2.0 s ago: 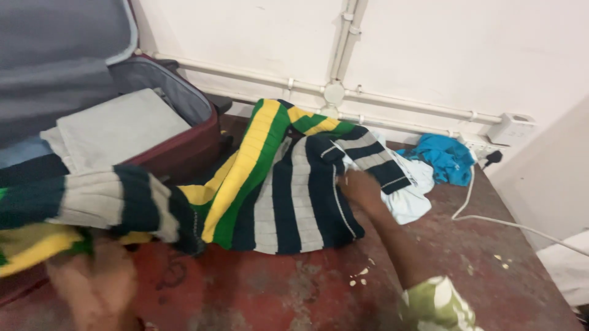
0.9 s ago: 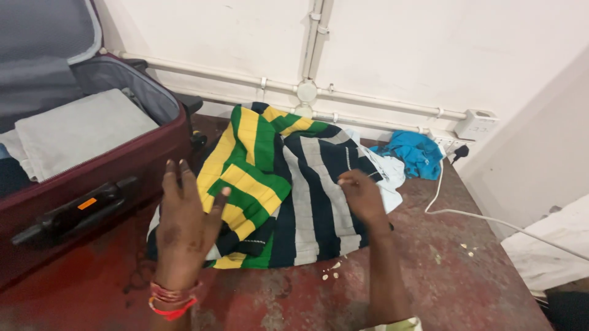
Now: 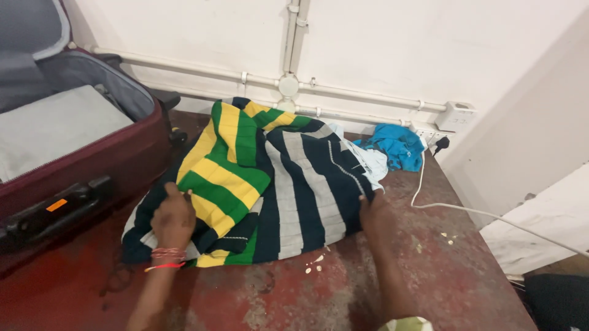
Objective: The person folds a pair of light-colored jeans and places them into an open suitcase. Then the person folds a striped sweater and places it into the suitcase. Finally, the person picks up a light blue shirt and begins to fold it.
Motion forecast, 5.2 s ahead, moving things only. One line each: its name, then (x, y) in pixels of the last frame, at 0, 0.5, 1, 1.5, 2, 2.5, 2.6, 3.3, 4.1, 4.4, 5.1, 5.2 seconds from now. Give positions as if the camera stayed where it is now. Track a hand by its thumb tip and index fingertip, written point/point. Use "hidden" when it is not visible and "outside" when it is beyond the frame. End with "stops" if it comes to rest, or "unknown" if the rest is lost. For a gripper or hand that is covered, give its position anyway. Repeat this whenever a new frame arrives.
striped sweater: (253, 188) (269, 225) (267, 221) (270, 241) (267, 234) (267, 241) (266, 236) (269, 235) (254, 216) (267, 230) (245, 228) (239, 226)
left hand: (191, 190)/(178, 192) (147, 282)/(151, 268) (210, 180)/(198, 153) (174, 195)/(187, 180) (248, 173)/(248, 155) (264, 179)/(260, 165) (259, 191)/(259, 171) (263, 196)/(270, 174) (212, 147)/(198, 127) (186, 237)/(203, 209) (144, 173)/(142, 160) (127, 163)/(116, 150)
right hand: (361, 195)/(374, 194) (393, 227)/(394, 229) (329, 165)/(328, 145) (370, 187)/(366, 185) (314, 147)/(309, 152) (352, 122)/(342, 123) (375, 111)/(362, 108) (386, 84)/(395, 86) (406, 99)/(418, 94) (423, 106)/(435, 105) (377, 104)/(388, 96) (340, 97)/(344, 77)

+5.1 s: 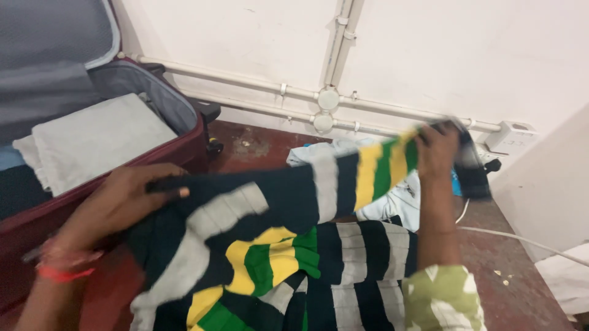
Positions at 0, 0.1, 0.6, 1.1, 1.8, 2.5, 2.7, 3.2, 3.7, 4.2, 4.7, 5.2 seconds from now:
striped sweater: (276, 253) (270, 249) (277, 251) (276, 251) (293, 216) (294, 209) (295, 208) (288, 211) (280, 227) (285, 242) (281, 282) (277, 274)
left hand: (182, 192)/(180, 178) (166, 178)/(156, 164) (229, 195)/(221, 185) (233, 185)/(216, 173) (245, 140)/(230, 117) (252, 177)/(248, 166) (246, 163)/(247, 160) (282, 214)/(273, 190) (231, 246)/(223, 231) (262, 279)/(257, 279) (216, 301)/(200, 271) (222, 300)/(185, 250)
right hand: (423, 126)/(435, 117) (383, 117)/(388, 95) (359, 210)/(353, 206) (396, 225)/(394, 216) (425, 164)/(433, 149) (394, 131)/(405, 104) (380, 153)/(386, 131) (402, 231)/(408, 210) (391, 236)/(397, 218) (327, 272)/(338, 269) (346, 286)/(337, 261) (297, 300)/(309, 239)

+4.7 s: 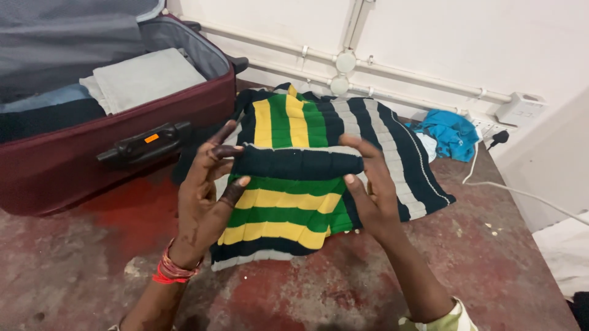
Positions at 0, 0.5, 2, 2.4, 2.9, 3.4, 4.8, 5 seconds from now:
striped sweater: (299, 170) (298, 171) (306, 166) (308, 166) (307, 167) (309, 169) (314, 210) (315, 208)
left hand: (249, 181)/(239, 153) (249, 193)/(227, 141) (232, 153)/(220, 132) (231, 161)/(209, 148) (226, 180)/(213, 166) (289, 198)/(272, 170) (328, 250)/(322, 246) (302, 136)/(297, 133)
right hand: (350, 178)/(345, 161) (310, 190)/(323, 146) (278, 158)/(280, 138) (279, 160)/(280, 145) (279, 167)/(285, 154) (318, 196)/(316, 181) (386, 248)/(369, 228) (331, 174)/(324, 169)

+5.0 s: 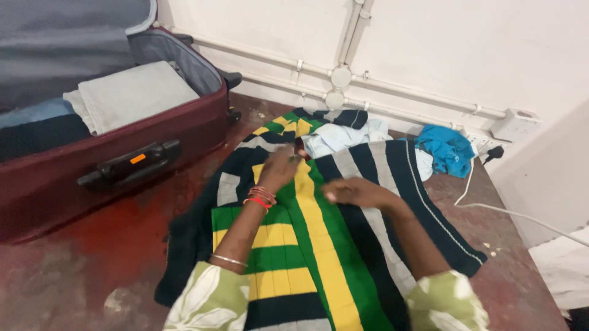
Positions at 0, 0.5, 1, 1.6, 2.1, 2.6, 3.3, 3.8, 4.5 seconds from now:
striped sweater: (313, 230) (313, 211) (310, 211) (309, 211) (312, 215) (312, 213) (307, 214) (309, 217) (317, 233)
left hand: (299, 157)/(294, 153) (286, 176)/(283, 167) (266, 168)/(273, 166) (265, 176)/(269, 168) (238, 145)/(254, 130) (274, 156)/(273, 143) (253, 70)/(255, 72) (248, 86)/(253, 79) (274, 165)/(273, 144)
right hand: (330, 198)/(322, 192) (289, 130)/(292, 138) (310, 138)/(293, 134) (290, 134)/(282, 117) (329, 154)/(316, 152) (312, 140)/(306, 137) (317, 79)/(307, 85) (305, 93)/(302, 88) (339, 141)/(333, 134)

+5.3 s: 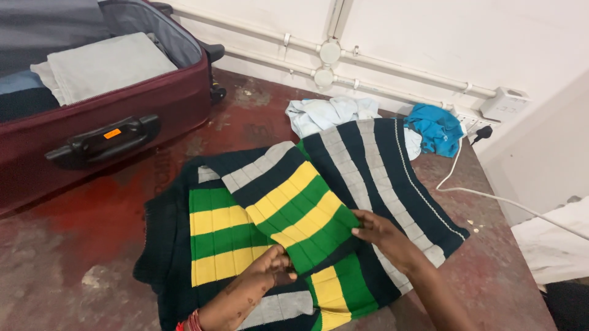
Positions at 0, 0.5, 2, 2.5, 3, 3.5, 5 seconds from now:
striped sweater: (304, 221) (298, 221) (298, 217) (304, 221) (299, 217) (297, 209) (279, 211)
left hand: (290, 271)/(290, 250) (283, 285)/(282, 269) (248, 254)/(258, 250) (222, 266)/(237, 244) (257, 174)/(237, 160) (240, 156)/(233, 150) (254, 165)/(246, 157)
right hand: (353, 229)/(347, 213) (345, 273)/(339, 256) (343, 273)/(343, 261) (332, 236)/(326, 231) (290, 163)/(292, 170) (286, 156)/(291, 159) (381, 185)/(384, 181)

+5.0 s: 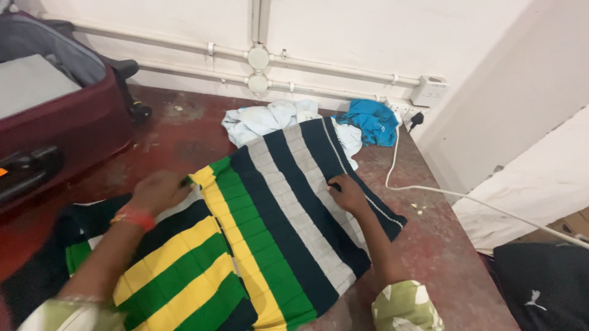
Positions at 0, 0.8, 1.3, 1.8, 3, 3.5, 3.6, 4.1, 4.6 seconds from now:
striped sweater: (225, 230) (231, 222) (230, 224) (233, 225) (234, 241) (225, 228) stops
left hand: (189, 186)/(181, 178) (232, 169)/(237, 151) (234, 171)/(240, 155) (247, 175)/(244, 172) (247, 186)/(246, 176) (316, 292)/(317, 278) (325, 313)/(327, 295) (311, 297)/(307, 284) (308, 289)/(307, 281)
right hand: (327, 187)/(330, 182) (318, 127)/(313, 124) (318, 126)/(313, 123) (321, 142)/(319, 127) (384, 210)/(367, 199) (399, 230)/(393, 218) (400, 227)/(395, 216) (400, 223)/(395, 215) (398, 221)/(395, 215)

